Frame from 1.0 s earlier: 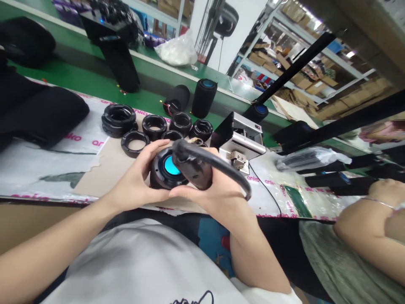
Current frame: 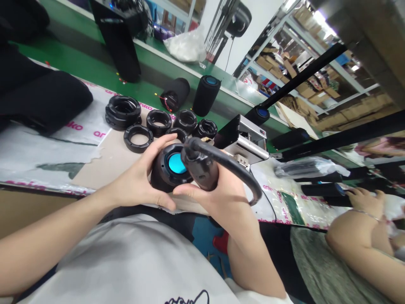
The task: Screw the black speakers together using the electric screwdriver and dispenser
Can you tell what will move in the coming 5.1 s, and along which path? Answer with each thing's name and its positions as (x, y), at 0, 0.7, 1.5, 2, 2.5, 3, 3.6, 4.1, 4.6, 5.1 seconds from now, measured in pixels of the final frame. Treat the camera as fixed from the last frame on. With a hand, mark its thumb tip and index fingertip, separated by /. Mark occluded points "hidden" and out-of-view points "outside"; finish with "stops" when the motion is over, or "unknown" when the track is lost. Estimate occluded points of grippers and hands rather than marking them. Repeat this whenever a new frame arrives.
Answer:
black electric screwdriver: (201, 165) (205, 156) (203, 159) (208, 162) (202, 169) (207, 183) (210, 173) (212, 169) (394, 199) (337, 144)
black cylindrical speaker: (172, 167) (175, 164) (173, 170) (173, 172) (172, 174) (172, 180) (182, 170) (183, 170) (187, 171) (213, 180)
black plastic ring: (175, 165) (177, 162) (174, 169) (174, 170) (174, 173) (171, 180) (184, 169) (184, 170) (186, 168) (213, 179)
left hand: (179, 205)/(176, 136) (182, 193)/(176, 138) (182, 207)/(179, 137) (183, 204)/(178, 135) (178, 207)/(181, 149) (178, 224)/(184, 154) (190, 200)/(190, 145) (187, 207)/(190, 147) (193, 183)/(200, 147) (215, 195)/(226, 158)
right hand: (170, 188)/(191, 153) (177, 181)/(197, 158) (175, 189)/(196, 163) (174, 190)/(196, 158) (174, 193)/(192, 168) (172, 204)/(189, 164) (184, 190)/(201, 162) (185, 187)/(204, 167) outside/(373, 173) (353, 136)/(296, 135)

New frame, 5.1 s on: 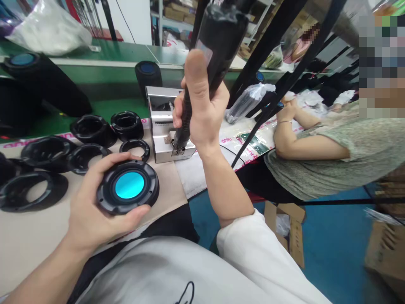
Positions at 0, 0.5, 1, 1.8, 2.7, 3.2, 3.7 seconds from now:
black electric screwdriver: (206, 68) (176, 58) hidden (208, 65) (200, 70) (216, 64) (233, 58)

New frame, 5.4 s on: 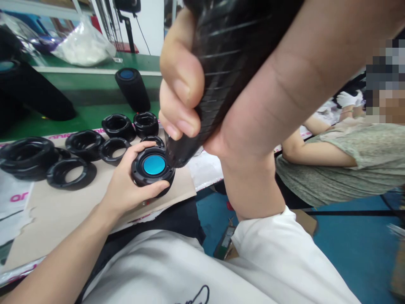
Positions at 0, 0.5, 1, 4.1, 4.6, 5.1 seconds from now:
black electric screwdriver: hidden hidden (228, 75) hidden (244, 155) (104, 142)
black cylindrical speaker: (153, 168) (153, 169) (152, 169) outside stops
black cylindrical speaker: (35, 90) (35, 90) (35, 90) (35, 90) outside outside
left hand: (168, 178)/(154, 144) (170, 179)/(154, 147) (168, 179)/(155, 145) (40, 64)/(18, 53) unknown

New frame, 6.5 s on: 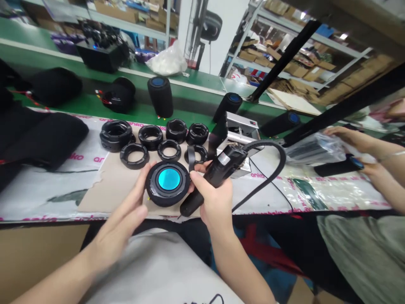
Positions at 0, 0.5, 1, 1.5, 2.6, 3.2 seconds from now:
black electric screwdriver: (214, 177) (250, 173) (268, 179) (217, 200) (202, 180) (196, 173)
black cylindrical speaker: (168, 182) (171, 188) (175, 196) (177, 191) stops
black plastic ring: (192, 158) (210, 159) (211, 166) (178, 190) stops
left hand: (148, 205)/(148, 166) (166, 208)/(181, 162) (177, 220)/(189, 174) (189, 221)/(186, 168) (188, 229)/(182, 162) (184, 215)/(176, 166)
right hand: (189, 170)/(203, 167) (210, 178)/(224, 169) (216, 190)/(230, 180) (196, 214)/(197, 192) (183, 214)/(194, 179) (187, 209)/(196, 176)

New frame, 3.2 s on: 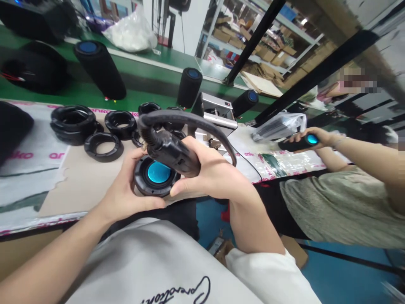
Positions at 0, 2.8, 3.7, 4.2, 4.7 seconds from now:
black electric screwdriver: (172, 154) (294, 96) hidden hidden (309, 93)
black cylindrical speaker: (156, 175) (189, 163) (186, 164) (181, 173) (186, 164)
black plastic ring: (156, 174) (189, 163) stops
left hand: (166, 198)/(151, 151) (194, 182)/(192, 144) (196, 177)/(183, 145) (193, 177)/(187, 158) (194, 180)/(185, 143)
right hand: (166, 190)/(173, 158) (334, 66)/(278, 83) unknown

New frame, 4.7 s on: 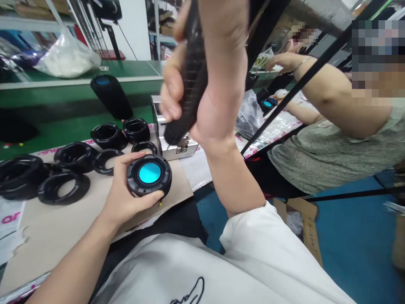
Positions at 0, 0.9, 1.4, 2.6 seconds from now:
black electric screwdriver: (193, 72) hidden hidden (202, 79)

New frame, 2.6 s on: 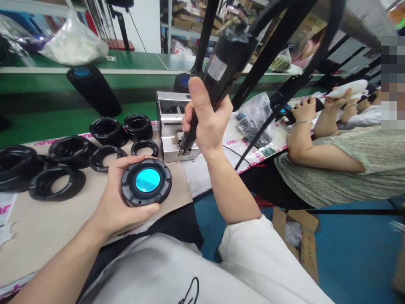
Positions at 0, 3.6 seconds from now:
black cylindrical speaker: (147, 182) outside

